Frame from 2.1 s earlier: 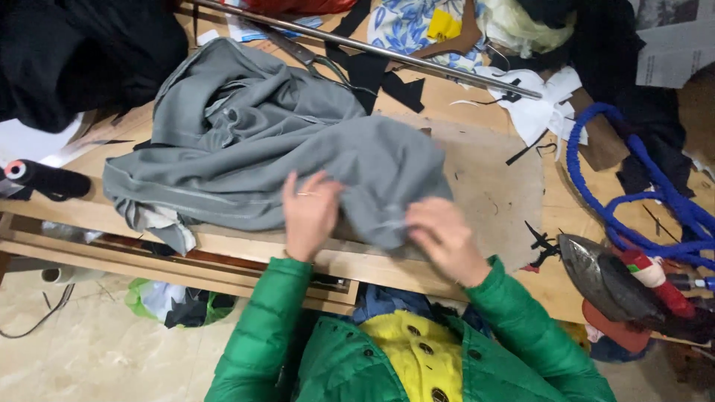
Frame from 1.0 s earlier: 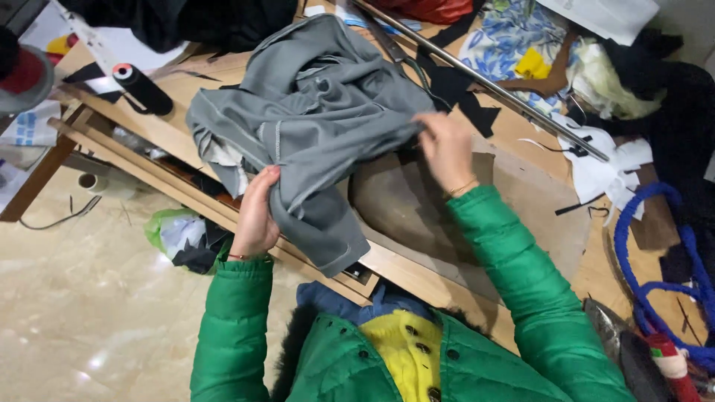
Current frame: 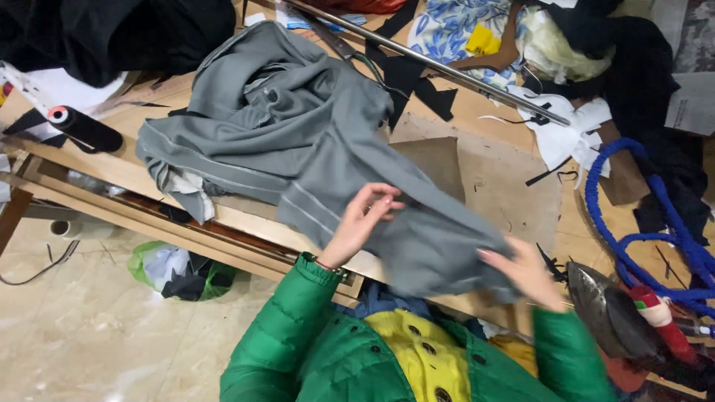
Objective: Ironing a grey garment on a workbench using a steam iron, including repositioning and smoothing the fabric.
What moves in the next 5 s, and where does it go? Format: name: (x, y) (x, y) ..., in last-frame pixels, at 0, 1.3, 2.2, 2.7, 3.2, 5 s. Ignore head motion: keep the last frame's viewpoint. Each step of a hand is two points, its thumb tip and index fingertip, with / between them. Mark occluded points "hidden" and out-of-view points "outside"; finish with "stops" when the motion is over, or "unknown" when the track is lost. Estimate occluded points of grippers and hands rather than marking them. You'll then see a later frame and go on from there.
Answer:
grey garment: (313, 156) (256, 158) (279, 144) (308, 148) (319, 152) (353, 165)
left hand: (388, 199)/(396, 188) (260, 196)/(217, 173) (186, 147)/(184, 146) (253, 168)/(251, 135) (298, 154)/(302, 145) (328, 181)/(333, 163)
right hand: (479, 250)/(476, 238) (346, 162)/(327, 117) (494, 80)/(485, 80) (541, 159)/(545, 130) (460, 157)/(457, 145) unknown

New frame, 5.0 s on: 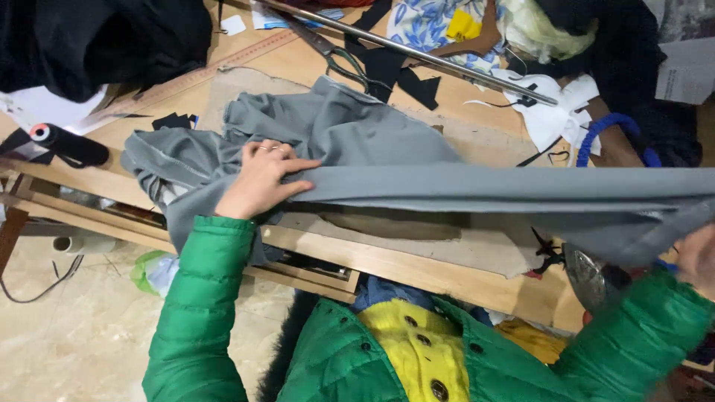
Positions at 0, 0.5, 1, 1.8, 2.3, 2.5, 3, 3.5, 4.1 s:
grey garment: (335, 168) (315, 166) (205, 205) (237, 202) stops
steam iron with red handle: (598, 285) (598, 285) (598, 285) (598, 285) (598, 285) (620, 286) (579, 273) (404, 220) (373, 211)
left hand: (310, 186)/(315, 167) (269, 163)/(263, 155) outside (332, 192)/(326, 159) (387, 226)/(377, 190) (370, 220)/(354, 185) (333, 205)/(312, 178) (307, 200)/(294, 181) (295, 198)/(289, 182)

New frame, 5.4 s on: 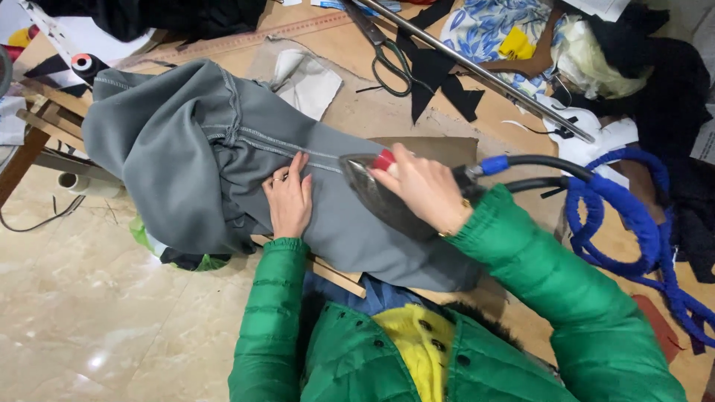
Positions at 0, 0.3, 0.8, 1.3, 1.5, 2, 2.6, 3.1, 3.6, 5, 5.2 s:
steam iron with red handle: (397, 190) (448, 221) (503, 271) (528, 249) (483, 226) (445, 199) (433, 213) (451, 220) (441, 204) (628, 328) (626, 326)
left hand: (308, 175)/(300, 153) (313, 176)/(302, 154) (355, 192)/(349, 164) (327, 179)/(318, 152) (361, 199)/(353, 166) (347, 193)/(343, 165) (348, 195)/(340, 164) (348, 194)/(340, 164) (346, 193)/(340, 164) (411, 228)/(407, 228) (412, 244)/(410, 236)
right hand: (374, 174)/(395, 161) (435, 206)/(459, 195) (486, 256)/(500, 247) (507, 243)/(519, 232) (458, 224)/(474, 213) (417, 199)/(439, 185) (424, 205)/(449, 194) (445, 210)/(466, 200) (422, 195)/(444, 182) (650, 303)/(652, 318) (641, 288)/(660, 287)

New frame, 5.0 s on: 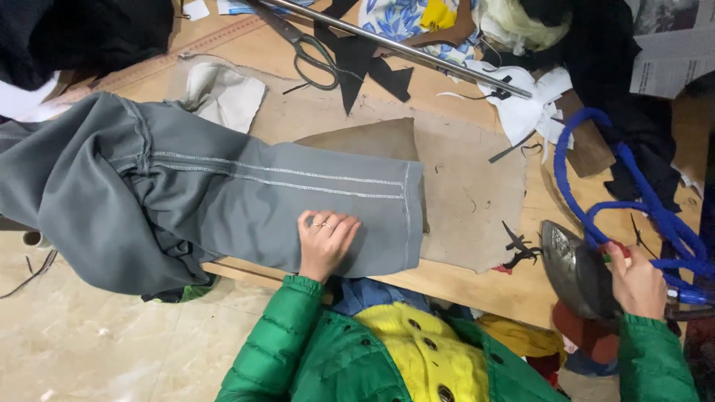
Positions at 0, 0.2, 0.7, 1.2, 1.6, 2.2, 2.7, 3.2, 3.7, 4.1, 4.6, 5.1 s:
grey garment: (201, 195) (202, 197) (202, 197) (259, 194) (263, 191) (258, 192) (257, 174) (265, 170) (283, 167) (292, 184) (289, 194) (287, 198)
left hand: (358, 220)/(353, 221) (363, 235)/(359, 228) (341, 263)/(333, 254) (455, 271)/(449, 267) (292, 242)/(287, 234) (199, 260)/(206, 270) (232, 154)/(179, 120) (294, 227)/(295, 210) (289, 227)/(291, 224) (314, 258)/(313, 258) (331, 192)/(315, 165) (319, 201)/(301, 169)
right hand: (613, 245)/(620, 258) (600, 232)/(621, 226) (355, 173)/(355, 154) (480, 178)/(492, 180) (465, 163)/(470, 155) (272, 141)/(275, 141) (295, 126)/(295, 122) (372, 121)/(372, 113) (449, 164)/(449, 174) (476, 163)/(478, 174) (389, 198)/(384, 172) (446, 207)/(450, 179)

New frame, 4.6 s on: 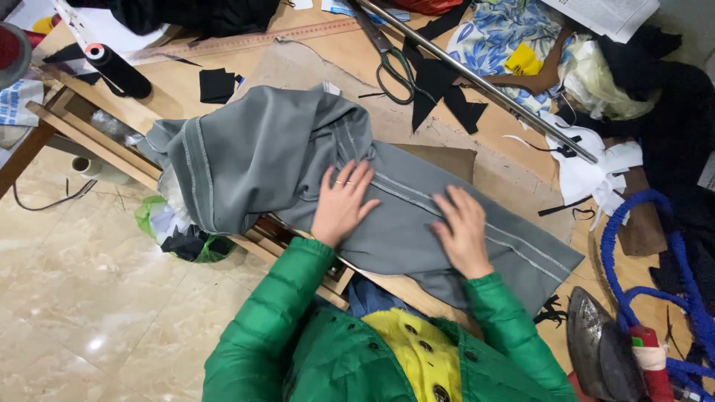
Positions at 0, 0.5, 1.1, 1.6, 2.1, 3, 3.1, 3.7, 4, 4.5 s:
grey garment: (335, 190) (331, 193) (333, 193) (324, 189) (324, 189) (316, 190) (315, 192) (316, 195) (317, 196) (323, 195)
steam iron with red handle: (620, 348) (620, 348) (620, 349) (581, 326) (434, 212) (400, 192) (398, 191) (395, 198) (424, 213) (397, 213)
left hand: (381, 200)/(372, 170) (368, 205)/(359, 170) (435, 243)/(435, 235) (387, 208)/(376, 176) (347, 178)/(348, 153) (337, 176)/(338, 154) (335, 175)/(338, 155) (330, 168)/(336, 155) (332, 166)/(335, 156) (336, 156)/(338, 158)
right hand: (434, 221)/(437, 195) (485, 245)/(495, 219) (615, 341)/(654, 339) (592, 318)/(607, 286) (429, 202)/(449, 193) (397, 189)/(422, 176) (396, 189)/(419, 176) (389, 189)/(413, 172) (425, 206)/(450, 196) (398, 206)/(421, 190)

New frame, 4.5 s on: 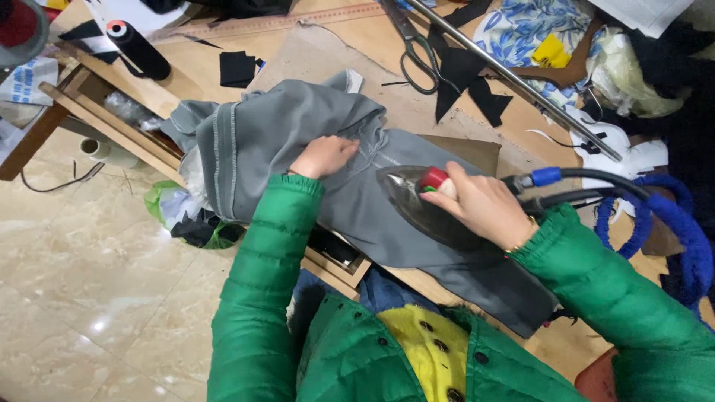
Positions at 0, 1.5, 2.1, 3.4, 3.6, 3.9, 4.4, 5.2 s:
steam iron with red handle: (436, 204) (428, 191) (476, 224) (480, 212) (475, 220) (429, 195) (403, 190) (386, 180)
left hand: (356, 145)/(357, 148) (354, 148)/(356, 148) (369, 150)/(354, 147) (364, 167)/(373, 152) (368, 170)/(372, 152) (375, 191)/(364, 167) (367, 203)/(352, 179) (331, 204)/(311, 188)
right hand: (426, 197)/(448, 183) (409, 179)/(436, 165) (476, 222)/(499, 212) (471, 204)/(490, 192) (470, 204)/(486, 190) (426, 168)/(448, 151) (399, 160)/(425, 144) (376, 161)/(404, 151)

